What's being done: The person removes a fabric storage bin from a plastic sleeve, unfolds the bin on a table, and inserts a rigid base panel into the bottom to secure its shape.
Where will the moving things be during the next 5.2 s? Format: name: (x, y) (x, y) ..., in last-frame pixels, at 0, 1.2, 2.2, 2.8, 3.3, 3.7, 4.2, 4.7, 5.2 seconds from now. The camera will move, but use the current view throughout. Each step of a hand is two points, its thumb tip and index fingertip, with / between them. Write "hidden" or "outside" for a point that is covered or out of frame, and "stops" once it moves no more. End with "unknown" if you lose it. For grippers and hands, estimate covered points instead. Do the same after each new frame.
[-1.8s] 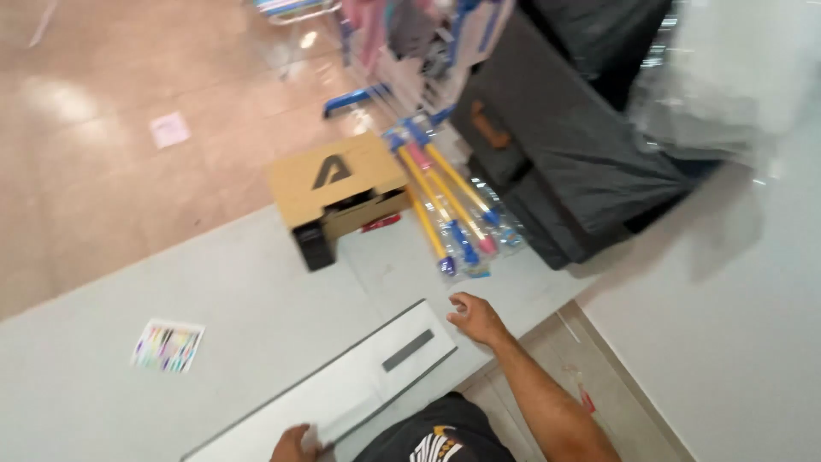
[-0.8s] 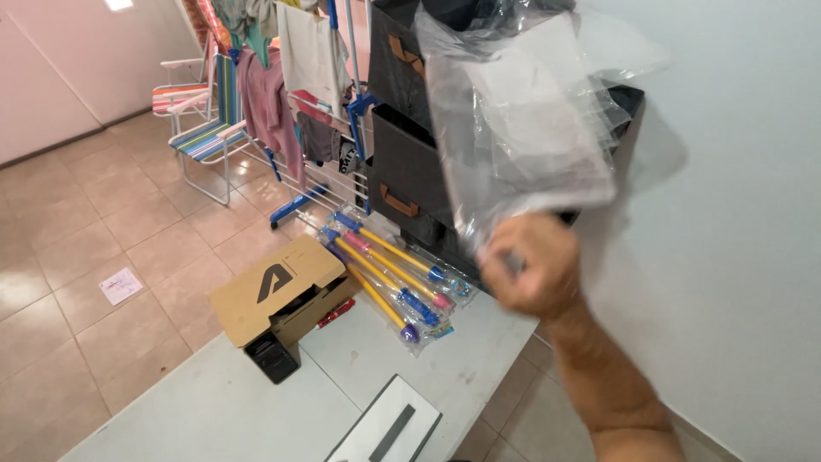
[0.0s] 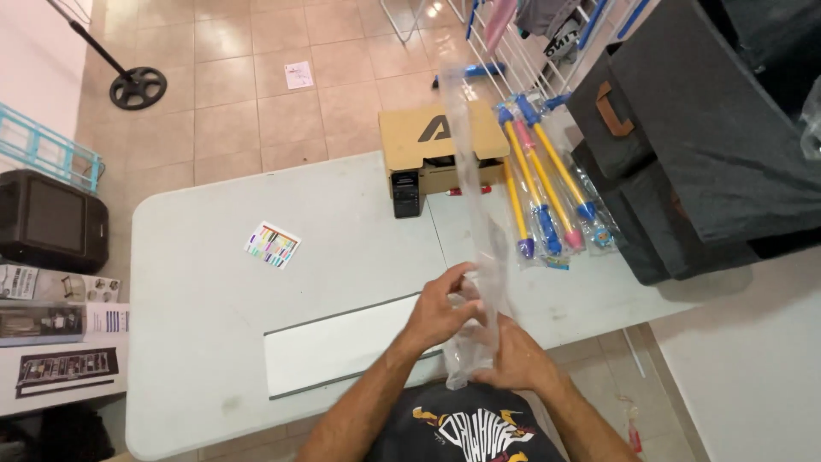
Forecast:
folded white fabric bin with grey trim: (366, 340) (366, 340) (366, 340) (430, 427) (436, 430) (490, 381) (507, 392) (507, 409) (502, 404)
clear plastic sleeve: (472, 231) (337, 257) (282, 341) (293, 348) (299, 356) (293, 340) (297, 336) (308, 329) (310, 330)
left hand: (475, 301)/(474, 262) (269, 255)/(233, 237) (318, 351)/(303, 333) (325, 366)/(291, 368) (396, 370)/(383, 359) (394, 362)/(388, 360) (401, 344)/(392, 341) (387, 341)/(385, 347) (389, 354)/(386, 341)
right hand: (468, 370)/(461, 318) (485, 298)/(486, 301) (420, 323)/(402, 310) (445, 335)/(457, 316) (465, 326)/(463, 319) (545, 327)/(541, 308) (571, 352)/(572, 337) (570, 359)/(565, 351) (560, 350)/(551, 341)

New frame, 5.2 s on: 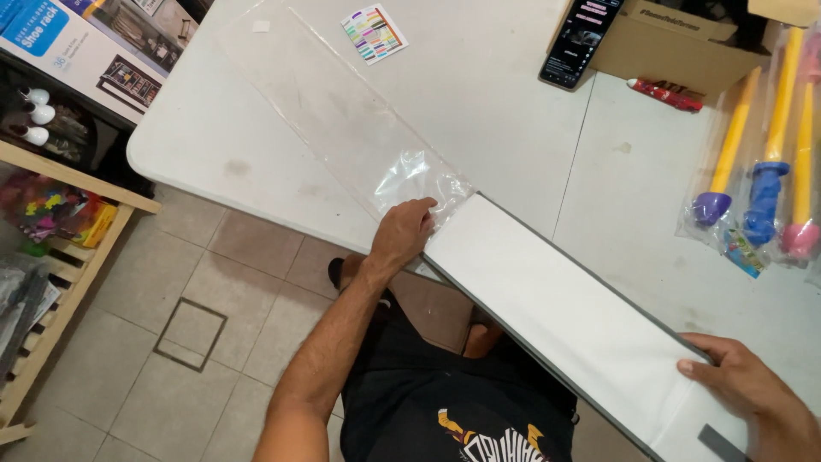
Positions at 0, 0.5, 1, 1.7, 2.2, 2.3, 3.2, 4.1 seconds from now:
folded white fabric bin with grey trim: (590, 334) (580, 331) (577, 338) (574, 331) (572, 330) (572, 330) (567, 332) (545, 322)
clear plastic sleeve: (353, 122) (336, 124) (328, 125) (331, 123) (325, 117) (314, 106) (311, 121) (383, 110)
left hand: (428, 220)/(434, 203) (431, 217)/(442, 205) (427, 217)/(441, 210) (466, 252)/(462, 213) (469, 249)/(460, 202) (469, 246)/(459, 196) (454, 216)/(458, 186) (407, 245)/(393, 233)
right hand: (674, 361)/(661, 345) (653, 358)/(641, 339) (647, 356)/(634, 340) (637, 351)/(621, 335) (631, 349)/(620, 329) (631, 349)/(620, 328) (628, 350)/(615, 333) (623, 352)/(611, 337)

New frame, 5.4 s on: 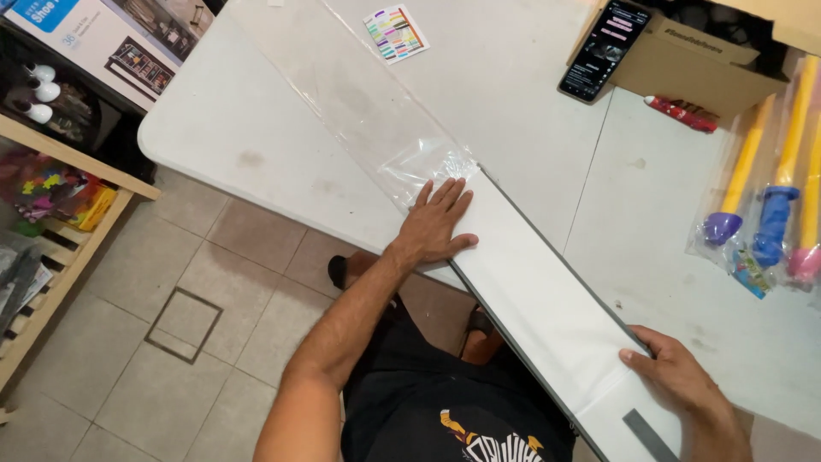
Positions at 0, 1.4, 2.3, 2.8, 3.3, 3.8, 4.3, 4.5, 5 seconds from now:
folded white fabric bin with grey trim: (552, 314) (534, 308) (526, 296) (510, 276) (453, 239) (465, 247) (461, 250) (460, 254) (468, 262)
clear plastic sleeve: (366, 96) (387, 97) (396, 82) (397, 81) (419, 66) (443, 87) (457, 115) (461, 136) (467, 137)
left hand: (479, 238)/(469, 191) (472, 248)/(447, 203) (420, 209)/(404, 193) (428, 199)/(422, 194) (418, 167)/(414, 163) (434, 197)/(435, 193) (410, 217)/(412, 236) (417, 195)/(412, 191) (436, 232)/(433, 220)
right hand: (621, 349)/(610, 335) (604, 342)/(593, 329) (593, 329)/(583, 312) (552, 295)/(546, 277) (481, 251)/(483, 239) (502, 151)/(501, 155) (494, 212)/(494, 221) (493, 233)/(496, 242) (495, 191)/(490, 196)

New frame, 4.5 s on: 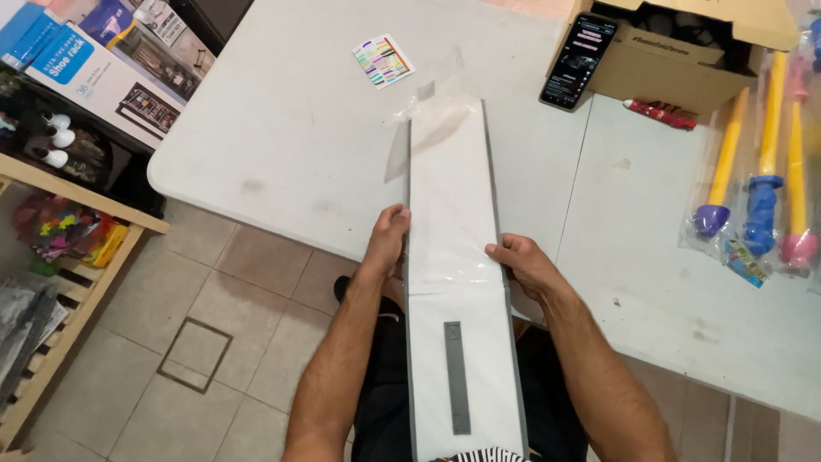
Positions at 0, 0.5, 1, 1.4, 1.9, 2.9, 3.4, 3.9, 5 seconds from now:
folded white fabric bin with grey trim: (458, 267) (466, 274) (463, 276) (459, 271) (463, 263) (524, 34) outside (540, 202) (389, 260)
clear plastic sleeve: (449, 154) (455, 155) (457, 193) (455, 198) (461, 231) (524, 34) outside (540, 202) (388, 250)
left hand: (412, 213)/(407, 210) (432, 247)/(429, 236) (430, 288)/(429, 274) (428, 331)/(416, 302) (425, 373)/(425, 349) outside outside unknown
right hand: (488, 244)/(492, 252) (486, 203)/(483, 208) (483, 250)/(484, 252) (496, 301)/(505, 278) (507, 376)/(523, 383) outside unknown

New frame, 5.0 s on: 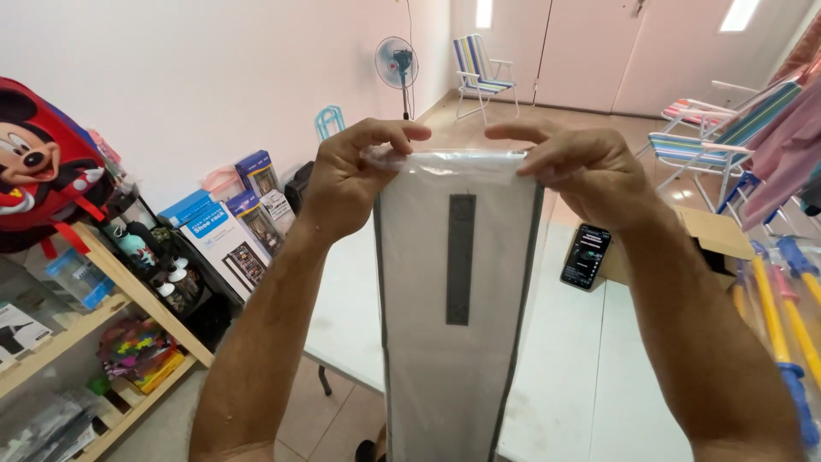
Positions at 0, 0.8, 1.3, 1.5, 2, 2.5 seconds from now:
folded white fabric bin with grey trim: (453, 327) (443, 335) (438, 341) (441, 344) (333, 257) (305, 200)
clear plastic sleeve: (453, 321) (443, 335) (438, 341) (441, 344) (333, 257) (305, 200)
left hand: (398, 149)/(413, 149) (358, 196)/(390, 189) (379, 197)/(369, 196) (379, 192)/(374, 223) (207, 139)/(195, 139) (259, 218)/(260, 225)
right hand: (535, 164)/(522, 166) (545, 207)/(501, 199) (518, 199)/(508, 187) (526, 196)/(520, 194) (573, 315)/(561, 279) (569, 437)/(561, 430)

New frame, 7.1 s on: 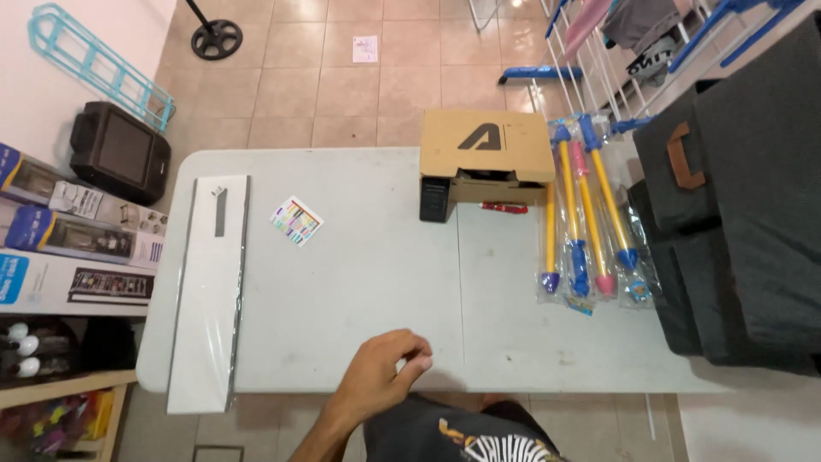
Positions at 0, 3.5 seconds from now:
left hand: (426, 360)/(426, 364) (306, 388)/(313, 388)

